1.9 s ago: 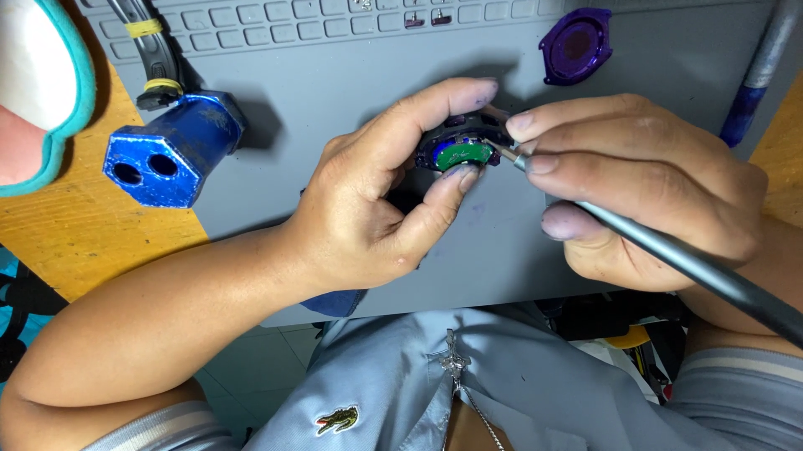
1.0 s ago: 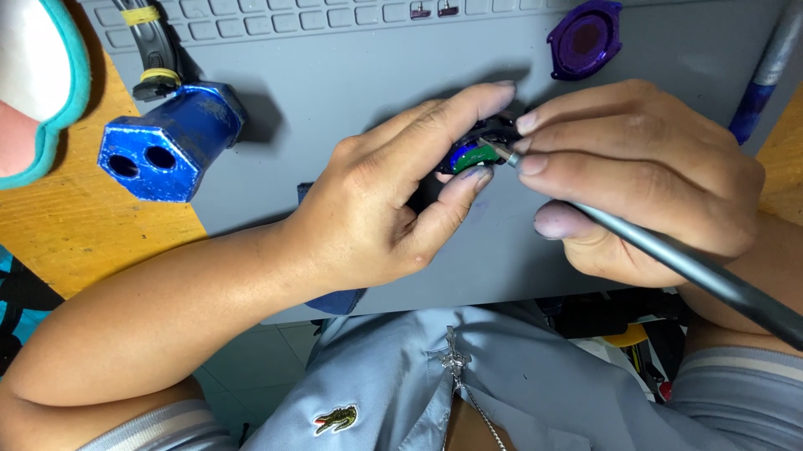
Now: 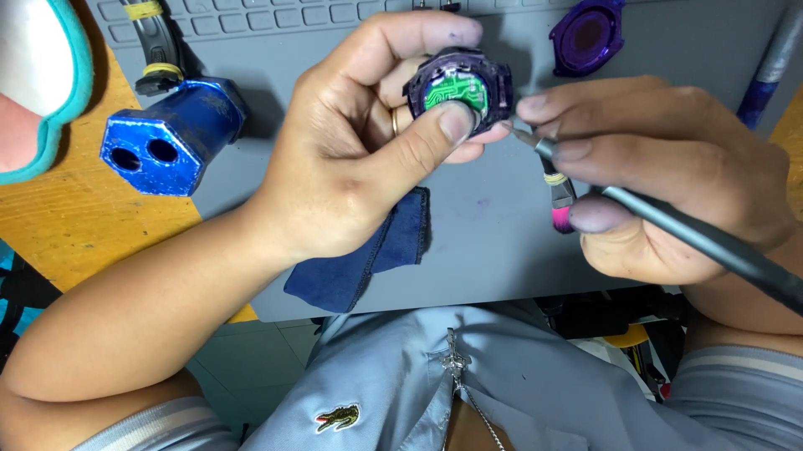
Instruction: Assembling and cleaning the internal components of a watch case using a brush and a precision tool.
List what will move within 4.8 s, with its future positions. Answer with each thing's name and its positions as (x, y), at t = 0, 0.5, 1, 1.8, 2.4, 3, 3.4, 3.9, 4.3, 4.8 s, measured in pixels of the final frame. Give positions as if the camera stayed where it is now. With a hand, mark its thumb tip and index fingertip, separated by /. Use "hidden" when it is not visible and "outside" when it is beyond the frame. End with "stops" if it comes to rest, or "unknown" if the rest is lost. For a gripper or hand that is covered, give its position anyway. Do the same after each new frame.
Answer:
purple watch case with green circuit board: (457, 91) (474, 127) (483, 133) (479, 123) (471, 118) (473, 123) (478, 125) (477, 126) (485, 145) (485, 144)
dark gray precision screwdriver: (671, 222) (676, 222) (675, 231) (668, 235) (656, 243) (658, 230) (665, 246) (673, 249) (686, 258) (681, 273)
left hand: (462, 125)/(472, 37) (476, 150)/(503, 61) (479, 148)/(497, 90) (478, 139)/(487, 75) (474, 134)/(480, 69) (476, 141)/(477, 71) (478, 143)/(483, 76) (482, 146)/(480, 78) (487, 169)/(487, 99) (489, 165)/(486, 103)
right hand: (582, 215)/(577, 152) (598, 221)/(580, 177) (586, 223)/(583, 167) (586, 221)/(576, 171) (551, 227)/(554, 171) (576, 214)/(569, 165) (565, 216)/(566, 169) (571, 214)/(559, 164) (609, 237)/(595, 187) (579, 237)/(579, 191)

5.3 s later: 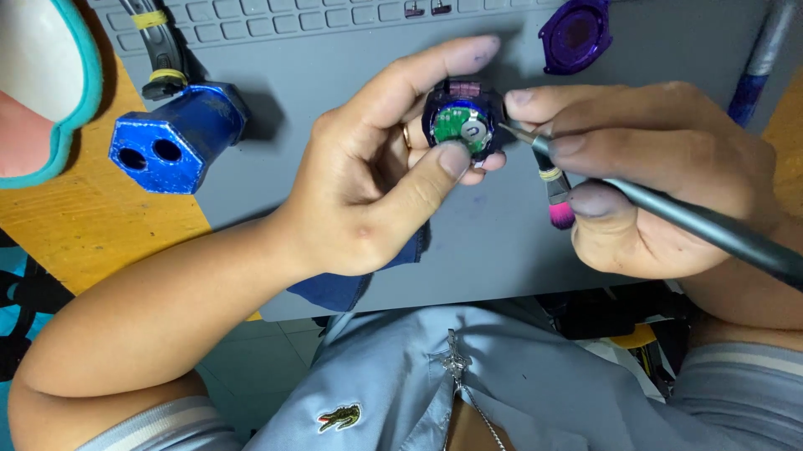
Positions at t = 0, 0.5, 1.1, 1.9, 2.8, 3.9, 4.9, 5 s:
purple watch case with green circuit board: (462, 121) (455, 110) (461, 109) (487, 126) (478, 140) (474, 144) (462, 154) (463, 156)
dark gray precision screwdriver: (659, 205) (645, 211) (645, 188) (586, 151) (566, 171) (570, 182) (637, 232) (633, 231)
left hand: (462, 147)/(476, 51) (452, 130)/(473, 41) (434, 130)/(474, 40) (474, 182)/(498, 55) (464, 161)/(494, 73) (472, 173)/(491, 74) (465, 172)/(480, 119) (463, 174)/(480, 122)
right hand: (578, 192)/(570, 143) (561, 200)/(547, 147) (595, 190)/(575, 142) (514, 167)/(529, 144) (491, 168)/(512, 165) (480, 185)/(512, 167) (542, 229)/(540, 175) (547, 229)/(539, 175)

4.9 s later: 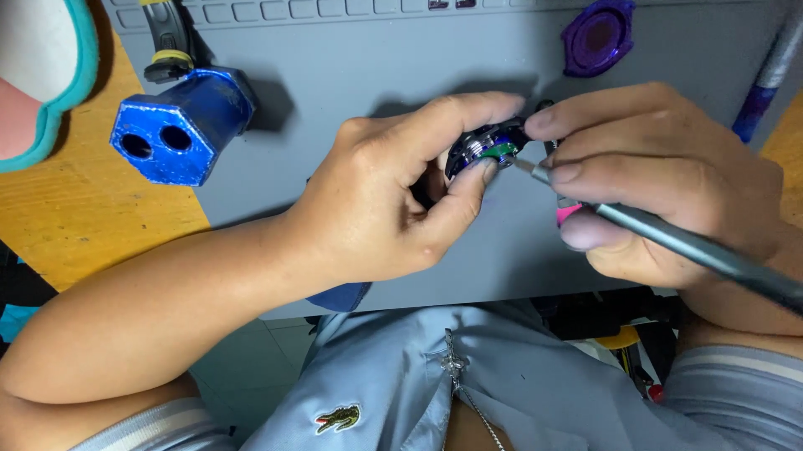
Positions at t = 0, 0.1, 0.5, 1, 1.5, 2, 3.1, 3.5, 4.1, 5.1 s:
purple watch case with green circuit board: (486, 147) (486, 149) (485, 152) (483, 154) (484, 161) (517, 176) (539, 350) (539, 325) (536, 306) (522, 298)
dark gray precision screwdriver: (665, 233) (661, 232) (646, 235) (639, 225) (641, 227) (733, 145) (529, 227) (513, 198) (497, 180) (494, 162)
left hand: (487, 166)/(508, 111) (484, 168)/(508, 114) (481, 167)/(510, 115) (479, 168)/(511, 124) (482, 168)/(515, 129) (501, 189)/(541, 120) (518, 359)/(577, 347) (523, 331)/(578, 310) (521, 315)/(577, 290) (507, 304)/(570, 285)
right hand: (564, 228)/(564, 172) (569, 228)/(563, 171) (541, 210)/(549, 170) (537, 214)/(537, 165) (531, 205)/(530, 165) outside outside unknown

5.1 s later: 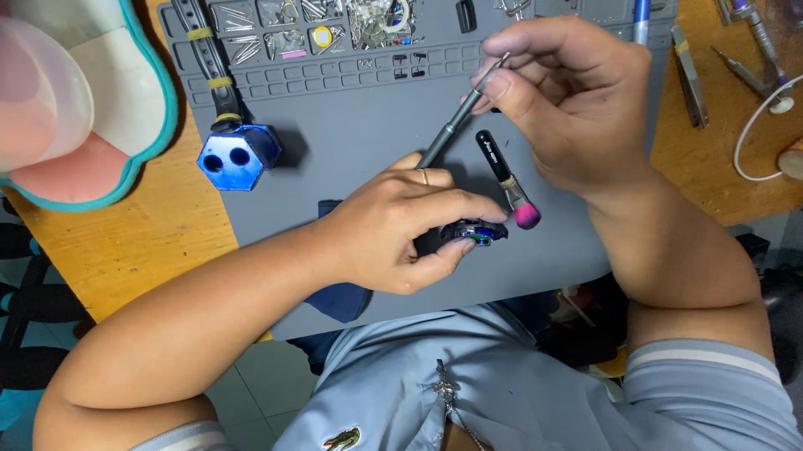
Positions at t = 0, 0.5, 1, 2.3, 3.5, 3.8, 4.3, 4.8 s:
purple watch case with green circuit board: (474, 233) (474, 244) (482, 234) (452, 139) (433, 130) stops
dark gray precision screwdriver: (439, 142) (444, 149) (440, 146) (708, 14) (568, 174) (566, 164) (563, 153) (562, 160)
left hand: (467, 242)/(502, 215) (467, 255)/(500, 230) (476, 246)/(506, 217) (446, 156)/(454, 110) (447, 143)/(444, 102) (446, 141)/(444, 102) (446, 145)/(444, 108) (447, 143)/(443, 108)
right hand: (492, 69)/(494, 47) (541, 100)/(559, 40) outside (624, 3)/(572, 33) (492, 173)/(503, 141) (480, 148)/(499, 135) (480, 132)/(513, 161) (480, 138)/(490, 144)

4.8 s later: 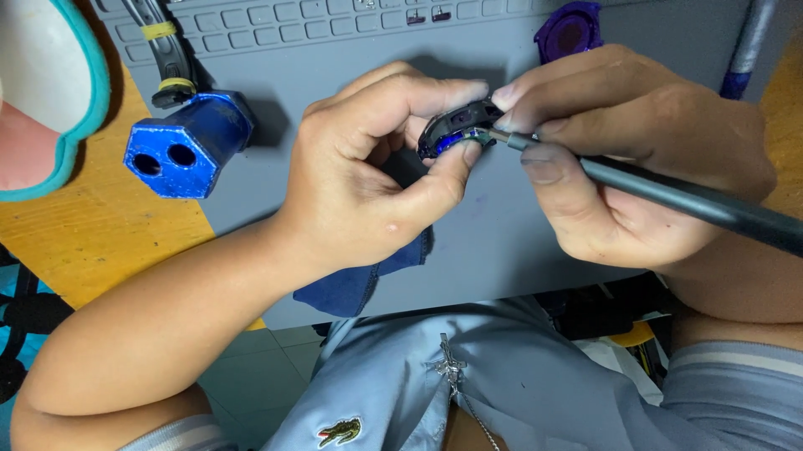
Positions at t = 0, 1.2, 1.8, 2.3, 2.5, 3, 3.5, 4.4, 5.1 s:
purple watch case with green circuit board: (457, 129) (459, 93) (470, 108) (461, 107) (461, 109) (457, 114) (459, 120) (452, 113) (455, 122)
dark gray precision screwdriver: (652, 187) (676, 191) (699, 183) (671, 188) (661, 188) (652, 200) (669, 176) (651, 163) (657, 131)
left hand: (476, 142)/(476, 94) (448, 110)/(459, 29) (465, 136)/(467, 45) (468, 141)/(469, 51) (472, 141)/(473, 59) (470, 135)/(471, 71) (473, 138)/(474, 78) (467, 136)/(467, 69) (472, 142)/(472, 81)
right hand: (527, 140)/(540, 146) (555, 146)/(551, 108) (572, 142)/(565, 104) (542, 140)/(558, 125) (536, 146)/(547, 122) (505, 130)/(524, 126) (528, 125)/(539, 111) (519, 113)/(525, 112) (532, 103)/(541, 106)

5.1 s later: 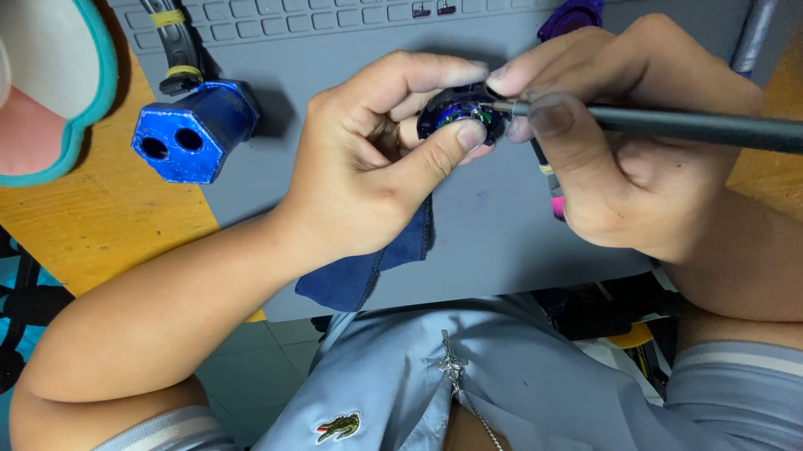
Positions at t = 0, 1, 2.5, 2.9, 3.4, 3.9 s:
dark gray precision screwdriver: (659, 124) (662, 136) (655, 130) (651, 152) (664, 119) (650, 166)
right hand: (538, 96)/(546, 99) (531, 96)/(531, 104) (524, 100)/(535, 98) (520, 114)/(529, 111) (529, 98)/(541, 108) (514, 116)/(565, 154)

